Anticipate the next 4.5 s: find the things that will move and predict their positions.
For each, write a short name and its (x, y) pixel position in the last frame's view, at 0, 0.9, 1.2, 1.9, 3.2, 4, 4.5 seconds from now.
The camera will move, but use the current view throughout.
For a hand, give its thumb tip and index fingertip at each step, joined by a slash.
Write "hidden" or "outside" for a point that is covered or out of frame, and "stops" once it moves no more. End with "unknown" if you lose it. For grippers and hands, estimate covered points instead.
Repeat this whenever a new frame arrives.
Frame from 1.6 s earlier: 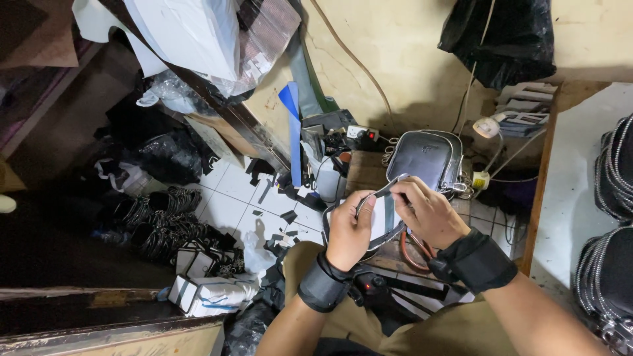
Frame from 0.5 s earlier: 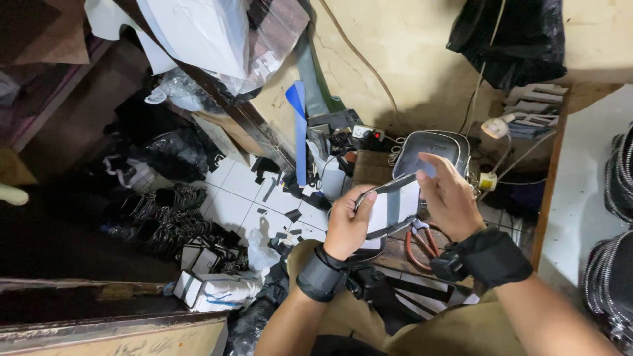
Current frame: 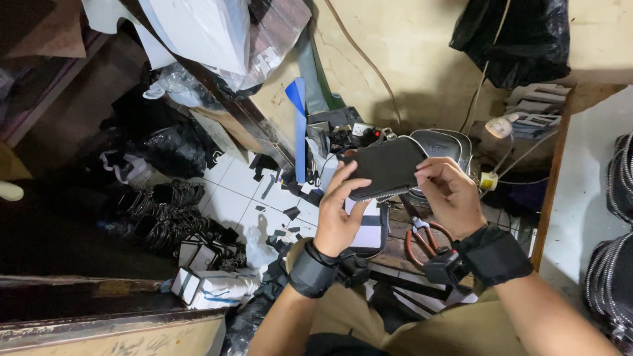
black bag panel with white backing and metal clasp: (386, 168) (383, 162) (378, 177) (389, 192) (385, 202) (389, 214) (385, 219)
left hand: (367, 197)/(368, 184) (384, 202)/(364, 169) (378, 176)/(372, 172) (373, 187)/(369, 171) (364, 181)/(374, 184) (375, 192)/(383, 192) (375, 194)/(384, 204)
right hand: (420, 178)/(418, 176) (411, 195)/(401, 188) (382, 221)/(371, 219) (417, 175)/(426, 149) (393, 202)/(389, 194) (400, 191)/(399, 189) (396, 198)/(394, 201)

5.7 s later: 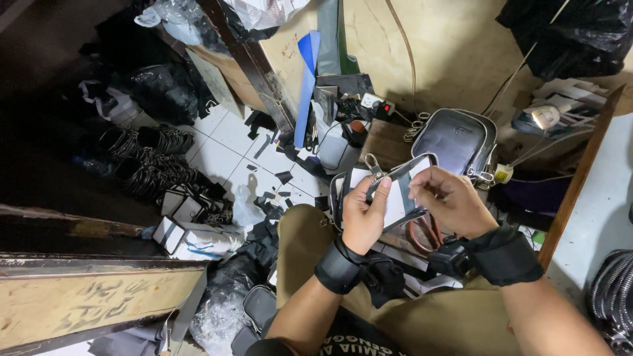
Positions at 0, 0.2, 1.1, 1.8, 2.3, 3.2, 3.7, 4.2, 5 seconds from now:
left hand: (386, 179)/(392, 181) (385, 180)/(392, 181) (389, 181)/(392, 181) (385, 178)/(391, 176) (403, 187)/(394, 179) (403, 185)/(400, 182) (402, 184)/(399, 179) (399, 183)/(397, 179) (393, 179)/(393, 178)
right hand: (415, 190)/(411, 184) (417, 186)/(413, 177) (410, 188)/(401, 188) (422, 175)/(420, 168) (408, 190)/(400, 189) (420, 174)/(420, 175) (413, 178)/(414, 169) (414, 177)/(414, 176) (419, 174)/(419, 176)

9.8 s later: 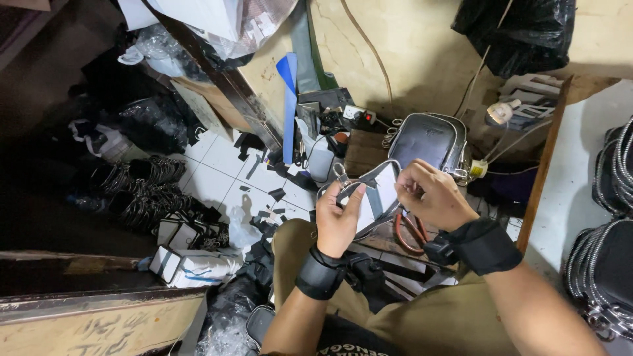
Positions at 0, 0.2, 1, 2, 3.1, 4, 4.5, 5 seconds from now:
black bag panel with white backing and metal clasp: (372, 199) (378, 206) (381, 209) (375, 203) (365, 166) (292, 164) (278, 163) (292, 163)
orange-handled scissors: (407, 223) (407, 223) (407, 223) (407, 223) (407, 223) (405, 215) (402, 204) (369, 202)
left hand: (363, 185)/(363, 184) (372, 191)/(371, 189) (375, 189)/(372, 188) (359, 184)/(358, 185) (362, 193)/(358, 183) (296, 184)/(299, 185) (285, 186)/(288, 185) (300, 187)/(292, 207)
right hand: (397, 191)/(402, 186) (392, 188)/(394, 178) (394, 188)/(399, 188) (399, 186)/(405, 182) (401, 185)/(404, 179) (418, 234)/(419, 213) (428, 219)/(427, 196) (390, 219)/(383, 186)

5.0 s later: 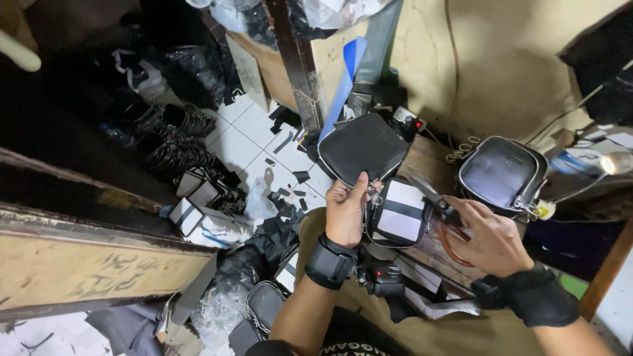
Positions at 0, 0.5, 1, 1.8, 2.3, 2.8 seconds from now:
black bag panel with white backing and metal clasp: (362, 149) (372, 155) (371, 158) (413, 160) (453, 167) (488, 168)
orange-handled scissors: (443, 210) (431, 210) (427, 209) (455, 230) (470, 228) (470, 228)
left hand: (364, 175)/(350, 194) (373, 180)/(375, 184) (369, 182)/(371, 184) (407, 180)/(404, 183) (463, 202)/(450, 188) (458, 184)/(448, 168)
right hand: (444, 230)/(446, 197) (434, 232)/(429, 198) (434, 230)/(429, 198) (454, 233)/(459, 223) (468, 186)/(475, 170) (510, 178)/(522, 167)

